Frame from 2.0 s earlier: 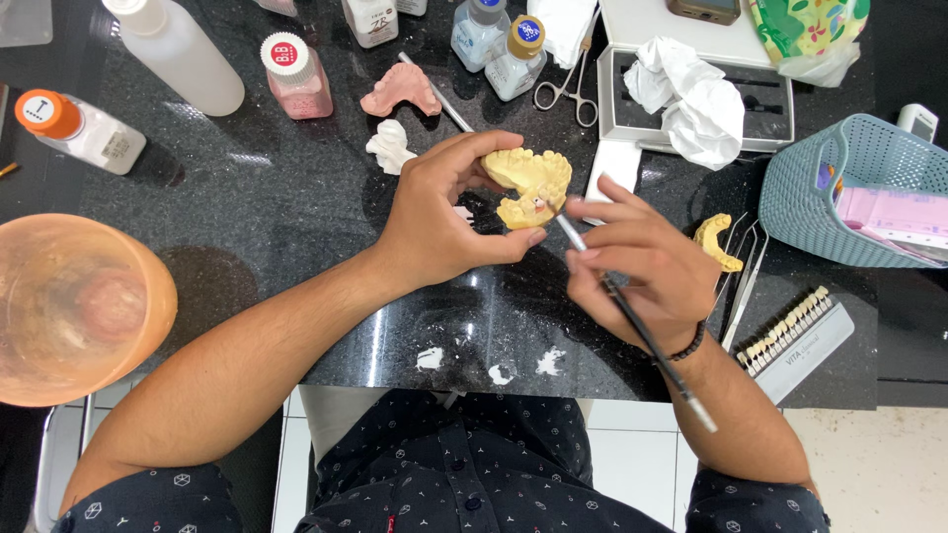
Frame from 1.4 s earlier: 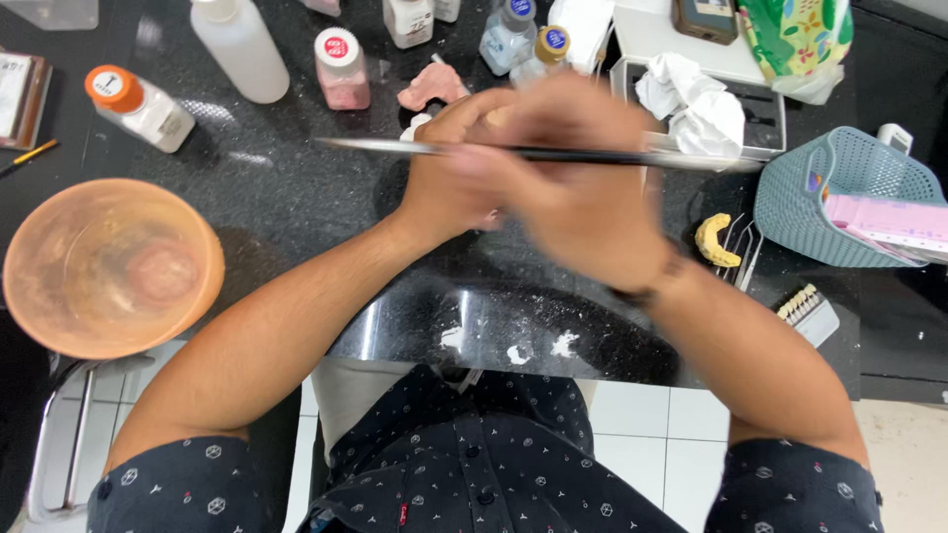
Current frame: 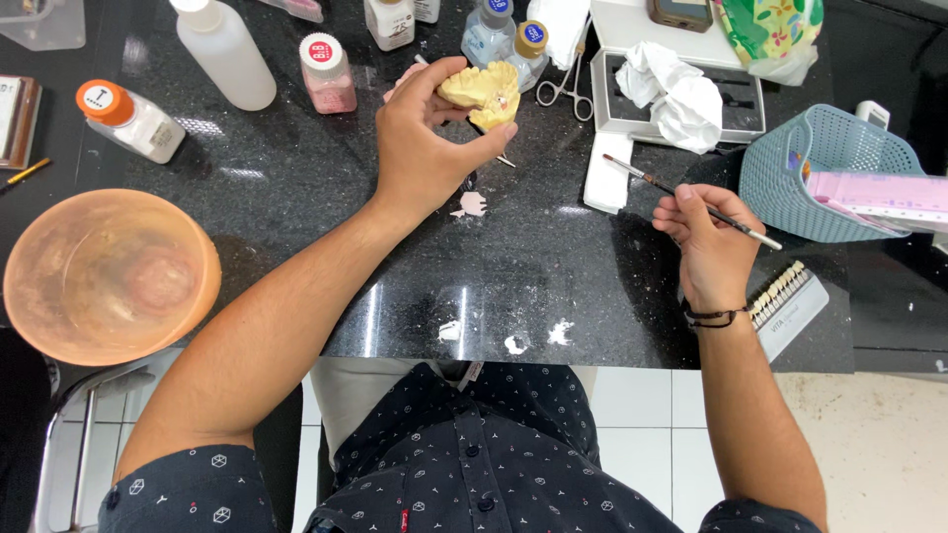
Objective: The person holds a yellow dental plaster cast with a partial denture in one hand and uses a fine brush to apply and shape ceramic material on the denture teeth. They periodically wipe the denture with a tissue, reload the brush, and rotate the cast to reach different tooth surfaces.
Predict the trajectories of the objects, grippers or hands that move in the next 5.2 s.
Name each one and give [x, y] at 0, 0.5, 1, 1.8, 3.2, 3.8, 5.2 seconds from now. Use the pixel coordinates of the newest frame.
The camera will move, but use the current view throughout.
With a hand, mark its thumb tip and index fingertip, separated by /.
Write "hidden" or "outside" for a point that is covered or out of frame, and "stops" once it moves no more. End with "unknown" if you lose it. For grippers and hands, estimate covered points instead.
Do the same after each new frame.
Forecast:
yellow dental plaster cast with ceramic tooth: [487, 90] [486, 88] [529, 140] [505, 139] [519, 187] [519, 191] [520, 197]
fine black-handled brush: [693, 201] [701, 220] [722, 243] [609, 262] [649, 261] [623, 256] [621, 261]
left hand: [506, 128]/[466, 64] [505, 124]/[465, 60] [526, 174]/[522, 112] [545, 194]/[478, 120] [569, 243]/[554, 150] [560, 242]/[547, 157] [560, 243]/[549, 157]
right hand: [686, 190]/[681, 190] [680, 214]/[686, 204] [691, 172]/[698, 168] [539, 218]/[554, 160] [619, 205]/[599, 192] [566, 210]/[588, 206] [563, 211]/[585, 204]

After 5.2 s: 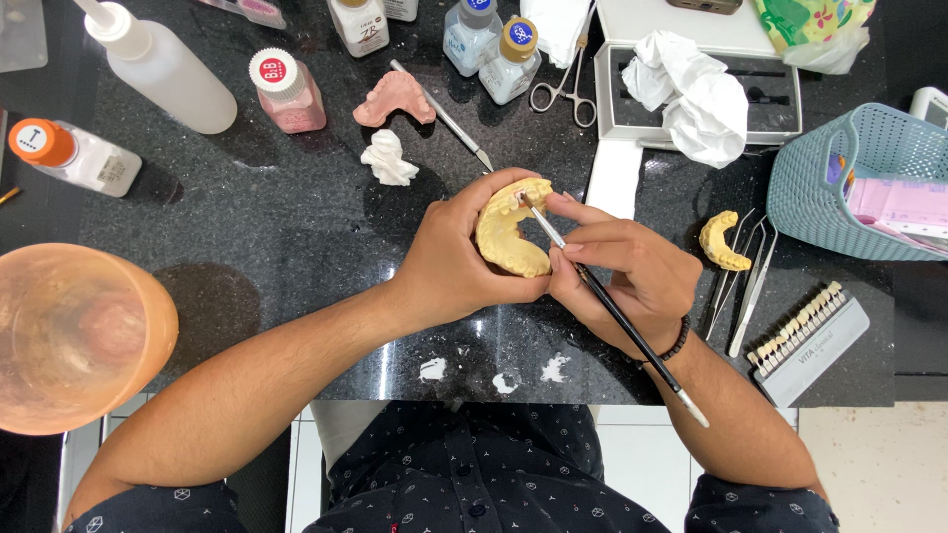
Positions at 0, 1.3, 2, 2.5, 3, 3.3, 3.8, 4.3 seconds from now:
yellow dental plaster cast with ceramic tooth: [502, 228] [511, 213] [514, 216] [513, 215] [507, 203] [500, 154] [470, 163] [424, 128]
fine black-handled brush: [615, 311] [634, 325] [644, 325] [636, 327] [664, 313] [568, 221] outside [719, 176]
left hand: [548, 282]/[536, 180] [519, 231]/[525, 168] [513, 233]/[530, 169] [512, 232]/[528, 168] [515, 226]/[519, 161] [499, 222]/[501, 153] [492, 199]/[472, 116] [475, 164]/[430, 77]
right hand: [549, 248]/[573, 244] [554, 262]/[576, 260] [564, 261]/[582, 256] [554, 261]/[570, 255] [586, 233]/[607, 224] [472, 192]/[431, 216] [28, 384]/[24, 388] [748, 152]/[699, 155]

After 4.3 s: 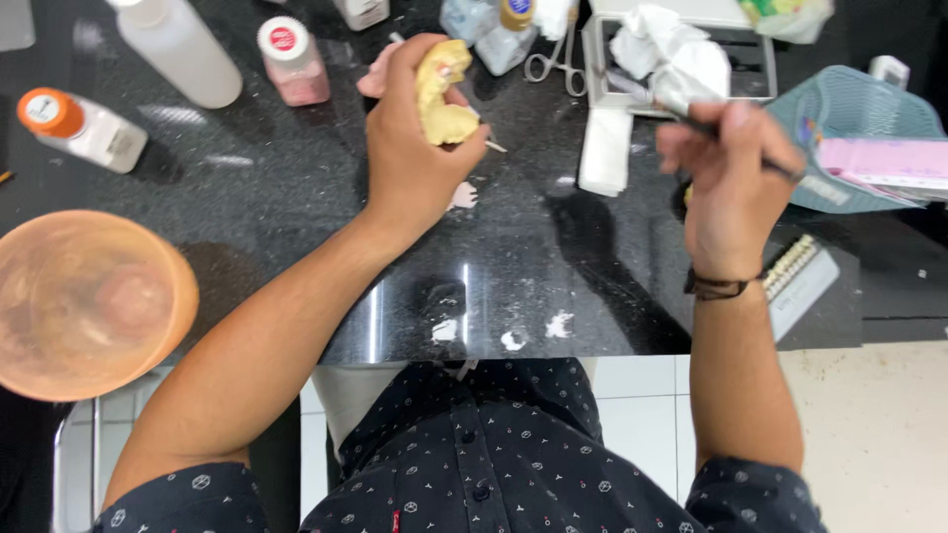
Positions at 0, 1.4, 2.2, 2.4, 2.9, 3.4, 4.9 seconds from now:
yellow dental plaster cast with ceramic tooth: [437, 93] [392, 61] [404, 67] [407, 67] [414, 71] [503, 145] [514, 163]
fine black-handled brush: [708, 129] [600, 173] [596, 185] [592, 186] [599, 176] [648, 217] [619, 252]
left hand: [484, 128]/[444, 43] [467, 87]/[402, 10] [476, 99]/[416, 18] [478, 100]/[417, 18] [483, 105]/[422, 18] [530, 189]/[526, 100] [530, 193]/[531, 114]
right hand: [733, 105]/[689, 112] [531, 166]/[530, 160] [516, 189]/[525, 189] [514, 191]/[523, 188] [524, 176]/[529, 174] [584, 174]/[598, 160] [556, 199]/[572, 192]

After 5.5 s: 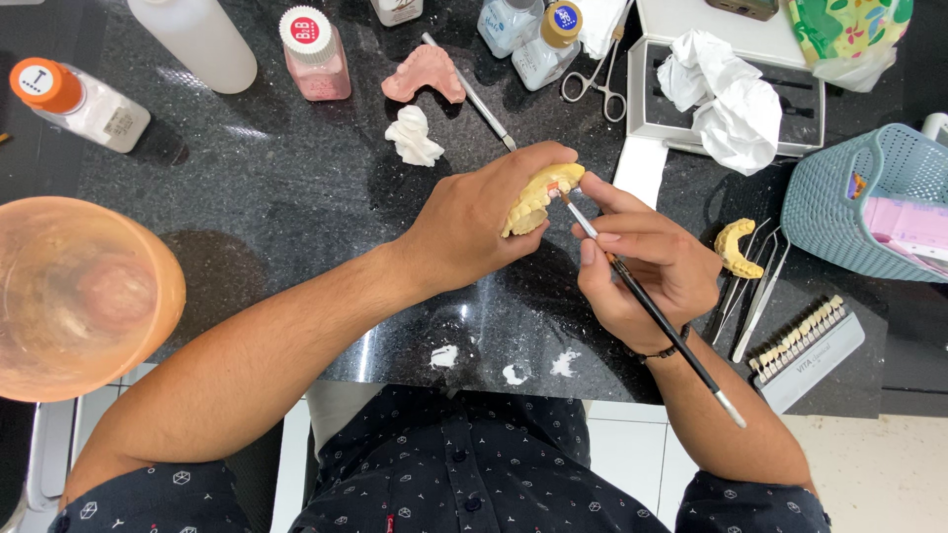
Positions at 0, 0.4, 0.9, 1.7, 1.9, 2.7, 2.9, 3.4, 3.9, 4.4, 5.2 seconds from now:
fine black-handled brush: [652, 308] [644, 308] [669, 307] [674, 298] [679, 301] [678, 304] [688, 293] [653, 297] [660, 294] [655, 287] [651, 290]
left hand: [550, 226]/[563, 147] [548, 226]/[561, 146] [544, 220]/[566, 147] [538, 209]/[572, 151] [541, 202]/[572, 152] [538, 201]/[573, 150] [555, 255]/[571, 151] [570, 275]/[581, 168] [571, 271]/[574, 165] [568, 264]/[571, 158] [567, 263]/[573, 162]
right hand: [586, 239]/[605, 234] [580, 241]/[598, 236] [594, 238]/[615, 230] [594, 231]/[615, 226] [596, 230]/[615, 225] [596, 231]/[614, 227] [618, 221]/[639, 216] [588, 230]/[610, 226] [598, 225]/[622, 219] [585, 224]/[606, 221] [583, 223]/[603, 220]

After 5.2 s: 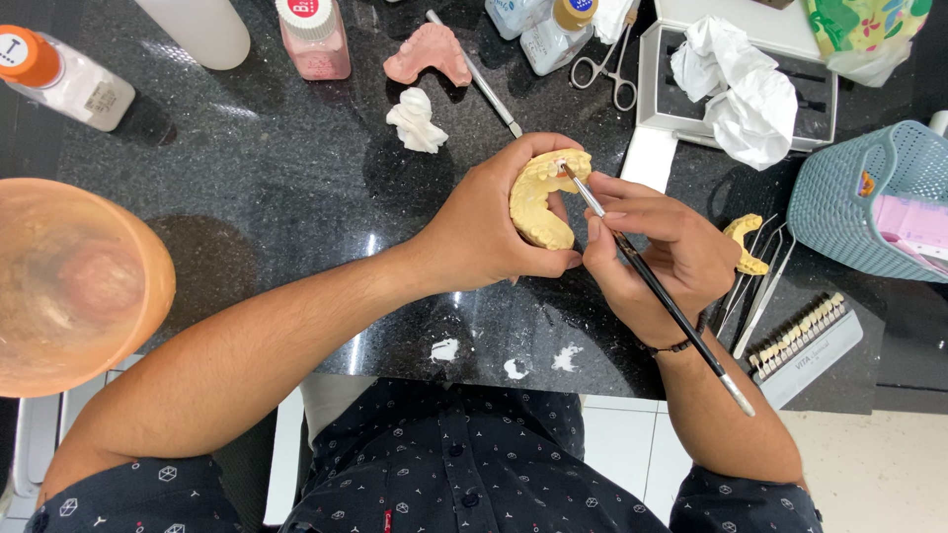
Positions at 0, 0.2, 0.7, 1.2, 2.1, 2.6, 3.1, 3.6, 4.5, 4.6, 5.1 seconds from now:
yellow dental plaster cast with ceramic tooth: [536, 195] [536, 196] [536, 195] [536, 197] [536, 197] [535, 198] [523, 168] [511, 136] [454, 89] stops
fine black-handled brush: [659, 290] [661, 292] [658, 293] [660, 295] [654, 293] [654, 293] [716, 246] [112, 336] [691, 261] [691, 272] [711, 256]
left hand: [573, 260]/[582, 155] [574, 261]/[582, 156] [569, 259]/[581, 154] [572, 264]/[579, 160] [569, 263]/[578, 159] [572, 261]/[580, 156] [573, 231]/[563, 122] [554, 198]/[535, 89] [517, 134]/[465, 39] [519, 133]/[465, 35] [524, 130]/[472, 22]
right hand: [590, 218]/[612, 217] [593, 218]/[614, 216] [590, 220]/[609, 218] [592, 220]/[614, 218] [589, 220]/[609, 218] [589, 221]/[609, 219] [643, 194]/[649, 176] [4, 361]/[59, 310] [672, 241]/[675, 231] [670, 253]/[669, 240] outside

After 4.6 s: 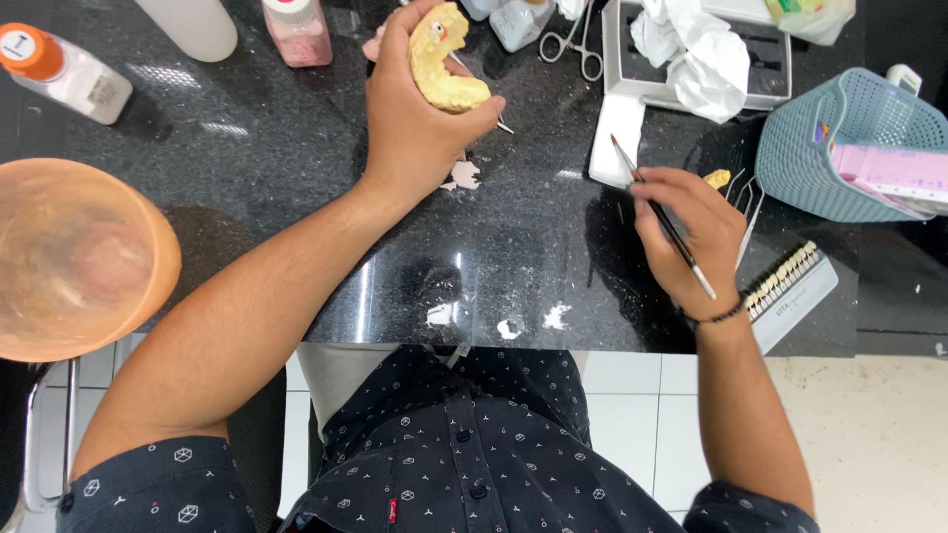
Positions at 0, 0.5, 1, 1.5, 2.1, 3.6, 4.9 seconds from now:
yellow dental plaster cast with ceramic tooth: [436, 61] [437, 53] [443, 59] [484, 98] [519, 138] [527, 145] [528, 147]
fine black-handled brush: [664, 218] [677, 195] [696, 165] [720, 125] [652, 232] [650, 260] [648, 261]
left hand: [496, 99]/[440, 8] [500, 94]/outside [505, 103]/[458, 9] [541, 97]/[516, 55] [556, 146]/[535, 100] [546, 143]/[540, 111] [548, 145]/[539, 108]
right hand: [644, 202]/[641, 190] [872, 420]/[843, 410] [888, 522]/[878, 505] [717, 111]/[693, 75] [590, 181]/[599, 158] [570, 189]/[594, 184] [574, 186]/[593, 185]

